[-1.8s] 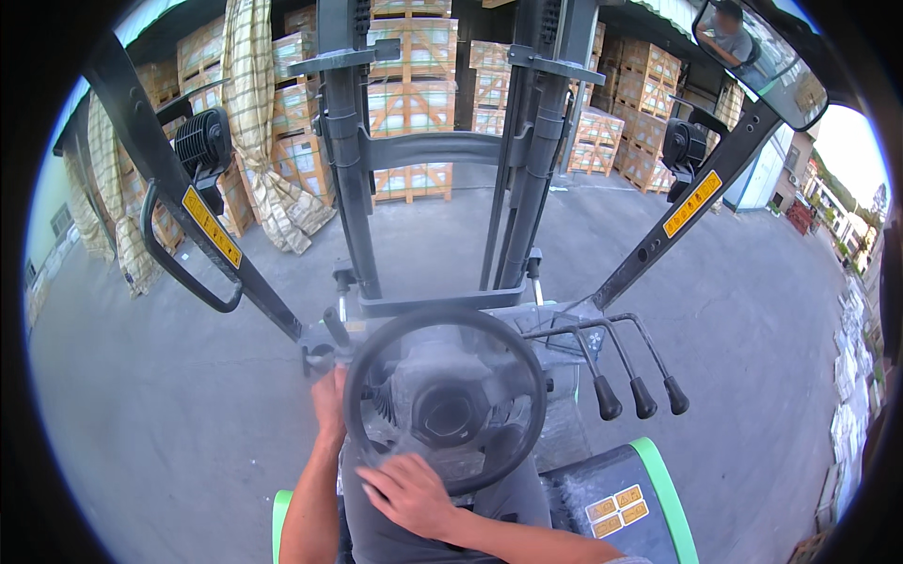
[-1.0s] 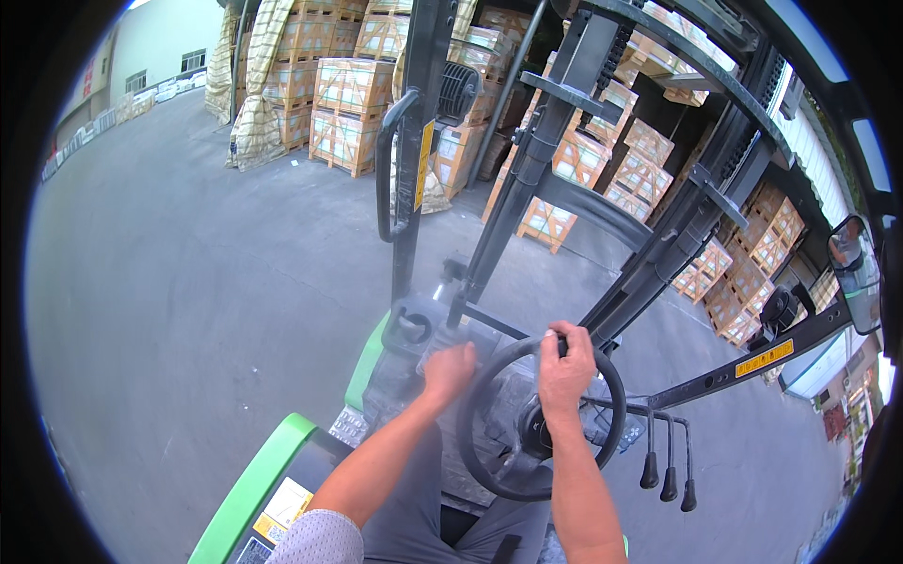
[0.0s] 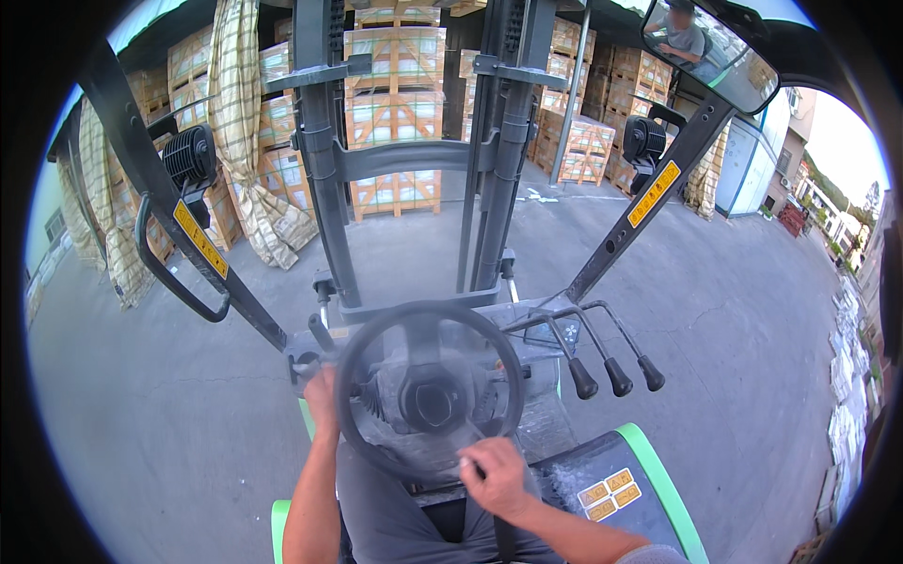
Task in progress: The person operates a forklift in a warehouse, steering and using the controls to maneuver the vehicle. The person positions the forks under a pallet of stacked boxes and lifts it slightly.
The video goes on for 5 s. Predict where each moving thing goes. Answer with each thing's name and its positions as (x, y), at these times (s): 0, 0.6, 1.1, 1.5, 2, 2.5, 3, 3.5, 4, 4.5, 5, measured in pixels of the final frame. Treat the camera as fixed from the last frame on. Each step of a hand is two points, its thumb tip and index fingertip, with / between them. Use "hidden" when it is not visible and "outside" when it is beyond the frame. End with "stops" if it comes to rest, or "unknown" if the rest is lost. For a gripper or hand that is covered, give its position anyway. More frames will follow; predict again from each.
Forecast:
black steering wheel: (429, 392) (451, 399) (469, 398) (477, 396) (476, 395) (477, 396) (463, 395) (458, 397) (454, 398) (444, 396) (435, 393)
green and black forklift: (420, 327) (442, 335) (455, 339) (462, 336) (463, 335) (469, 338) (453, 341) (447, 345) (441, 346) (437, 343) (429, 340)
left hand: (327, 364)/(335, 379) (337, 375)/(349, 389) (353, 381)/(359, 386) (353, 379)/(361, 391) (351, 378)/(361, 390) (348, 375)/(357, 386) (344, 371)/(352, 384) (344, 373)/(350, 383) (340, 371)/(346, 381) (335, 366)/(342, 380) (329, 362)/(339, 376)
right hand: (464, 457)/(464, 451) (450, 320)/(449, 312) (382, 384)/(380, 374) (453, 474)/(453, 467) (501, 451)/(502, 445) (386, 350)/(387, 344) (388, 457)/(387, 449) (370, 443)/(370, 437) (480, 308)/(480, 300) (468, 460)/(468, 455) (453, 461)/(453, 456)

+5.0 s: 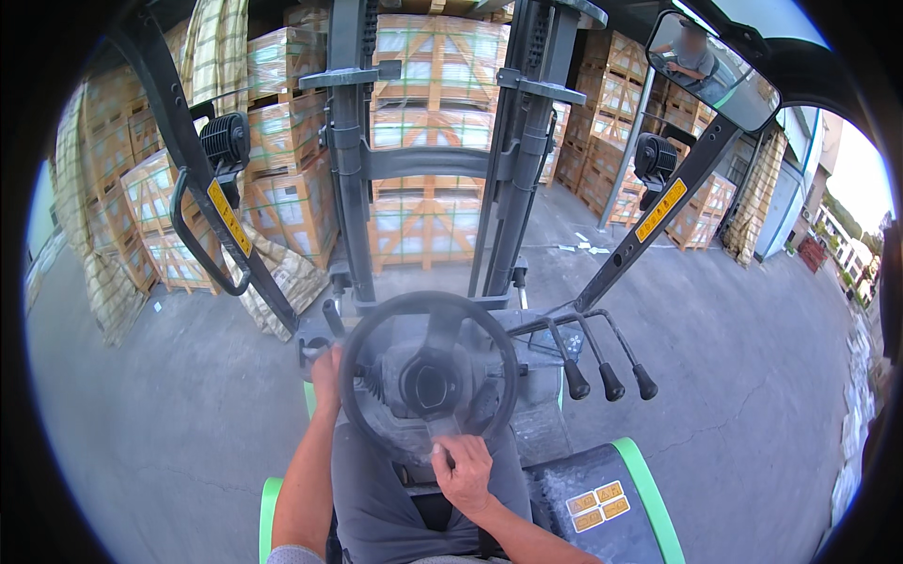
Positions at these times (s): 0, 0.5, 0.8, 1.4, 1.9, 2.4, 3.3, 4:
black steering wheel: (429, 378) (422, 375) (421, 373) (421, 373) (435, 371) (402, 374) (419, 372) (439, 368)
green and black forklift: (429, 327) (421, 325) (418, 323) (411, 320) (372, 337) (336, 351) (384, 322) (361, 349)
left hand: (334, 344)/(342, 361) (332, 342)/(339, 357) (332, 343)/(338, 355) (331, 357)/(338, 370) (342, 351)/(355, 363) (348, 348)/(361, 360) (339, 366)/(350, 379) (353, 362)/(364, 376)
right hand: (438, 447)/(438, 441) (432, 445)/(432, 438) (430, 443)/(430, 437) (435, 441)/(434, 435) (507, 382)/(509, 378) (360, 387)/(362, 379) (460, 283)/(463, 278) (464, 269)/(464, 268)

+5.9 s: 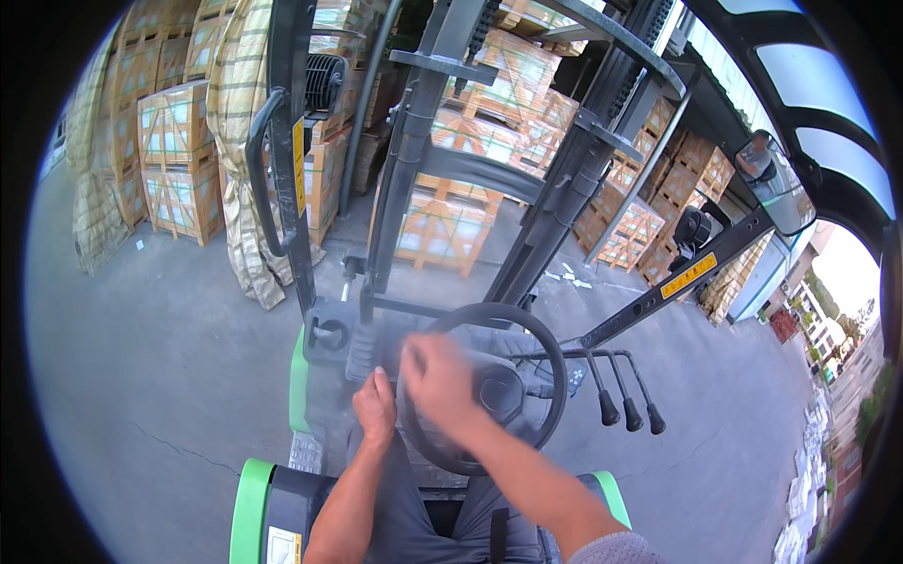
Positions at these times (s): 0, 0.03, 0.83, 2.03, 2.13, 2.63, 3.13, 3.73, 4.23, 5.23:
black steering wheel: (483, 389) (483, 389) (487, 393) (506, 396) (504, 400) (513, 402) (539, 401) (545, 402) (537, 403) (535, 399)
green and black forklift: (444, 338) (445, 338) (443, 334) (491, 337) (490, 338) (496, 339) (530, 342) (544, 343) (535, 342) (533, 337)
left hand: (379, 369)/(388, 384) (378, 369)/(387, 384) (379, 373)/(387, 388) (383, 387)/(389, 403) (385, 388)/(391, 406) (391, 395)/(399, 413) (397, 400)/(408, 418) (404, 406)/(408, 415) (399, 408)/(409, 425) (389, 408)/(403, 424)
right hand: (409, 354)/(411, 346) (426, 337)/(429, 329) (451, 462)/(453, 457) (498, 475)/(503, 468) (513, 471)/(518, 465) (579, 413)/(581, 409) (550, 318)/(555, 314) (455, 383)/(465, 372) (587, 420)/(593, 414) (580, 432)/(586, 428)

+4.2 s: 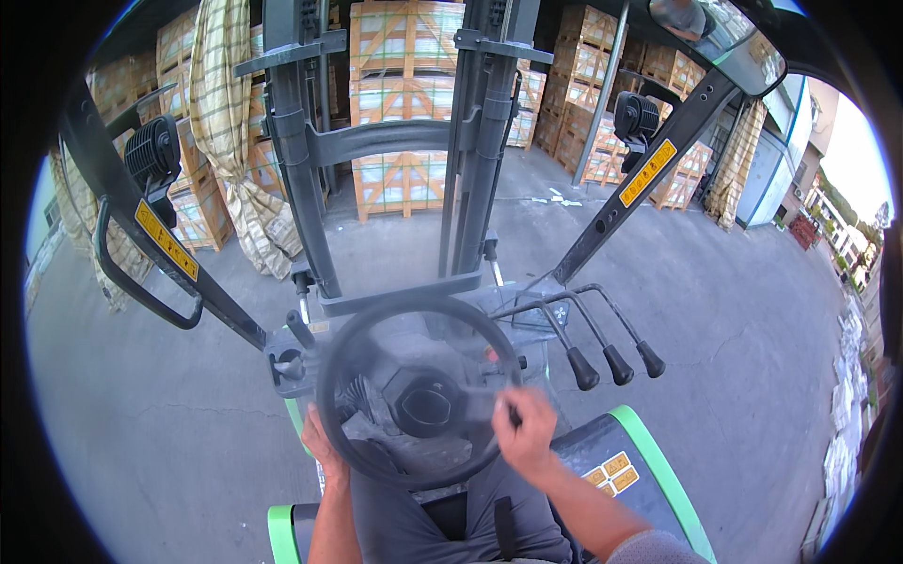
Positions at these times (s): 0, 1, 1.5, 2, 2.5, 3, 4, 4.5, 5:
black steering wheel: (419, 391) (416, 387) (411, 386) (394, 383) (376, 377) (350, 362) (358, 376) (353, 375) (344, 372)
green and black forklift: (406, 321) (404, 315) (405, 314) (386, 307) (375, 300) (360, 284) (379, 297) stops
left hand: (309, 406)/(329, 419) (305, 406)/(327, 418) (300, 405)/(321, 412) (292, 395)/(313, 408) (283, 389)/(300, 404) (275, 349)/(287, 370) (275, 349)/(279, 362) (274, 351)/(283, 360) (272, 355)/(278, 355)
right hand: (493, 404)/(497, 398) (482, 420)/(486, 416) (297, 395)/(293, 379) (464, 427)/(464, 417) (335, 476)/(327, 463) (358, 292)/(361, 284) (289, 450)/(288, 436) (345, 459)/(344, 454) (329, 459)/(326, 450)

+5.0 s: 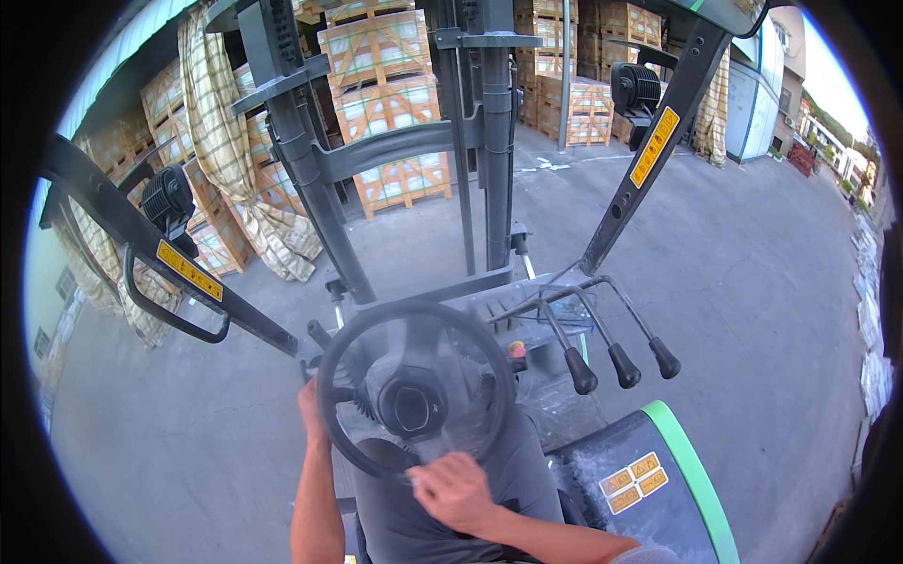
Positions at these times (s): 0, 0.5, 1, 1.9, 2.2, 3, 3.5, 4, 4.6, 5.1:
black steering wheel: (415, 393) (396, 398) (390, 395) (407, 394) (420, 394) (418, 412) (461, 376) (450, 390) stops
green and black forklift: (439, 320) (408, 329) (393, 331) (378, 348) (385, 351) (344, 398) (379, 374) (384, 371) (380, 375) (377, 381)
left hand: (326, 388)/(331, 387) (314, 367)/(328, 373) (315, 363)/(329, 375) (327, 361)/(338, 368) (334, 362)/(344, 368) (352, 365)/(368, 373) (360, 364)/(375, 371) (360, 378)/(374, 382) stops
right hand: (417, 477)/(414, 470) (372, 315)/(373, 305) (430, 448)/(429, 442) (466, 423)/(468, 415) (480, 330)/(481, 322) (366, 420)/(363, 413) (528, 395)/(526, 390) (424, 298)/(424, 289) (472, 455)/(470, 452) (467, 453)/(465, 449)

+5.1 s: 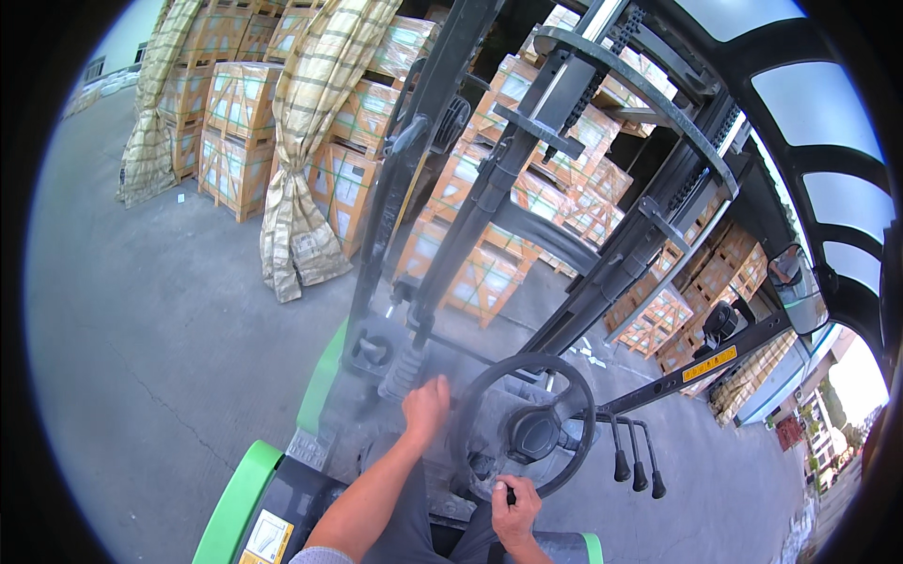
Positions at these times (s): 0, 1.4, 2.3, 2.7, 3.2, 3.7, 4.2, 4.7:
black steering wheel: (525, 429) (524, 428) (521, 429) (521, 430) (525, 433) (535, 438) (548, 440) (547, 440)
green and black forklift: (468, 384) (499, 379) (535, 382) (535, 382) (536, 384) (542, 389) (559, 392) (556, 392)
left hand: (442, 378)/(440, 391) (433, 377)/(429, 390) (427, 364)/(416, 380) (429, 364)/(418, 381) (434, 369)/(424, 385) (438, 376)/(429, 391) (439, 380)/(425, 397) (447, 381)/(429, 401)
right hand: (499, 485)/(500, 481) (495, 486)/(498, 481) (487, 490)/(494, 483) (513, 489)/(518, 484) (522, 491)/(527, 486) (508, 495)/(513, 490) (472, 423)/(480, 416) (470, 427)/(479, 415)

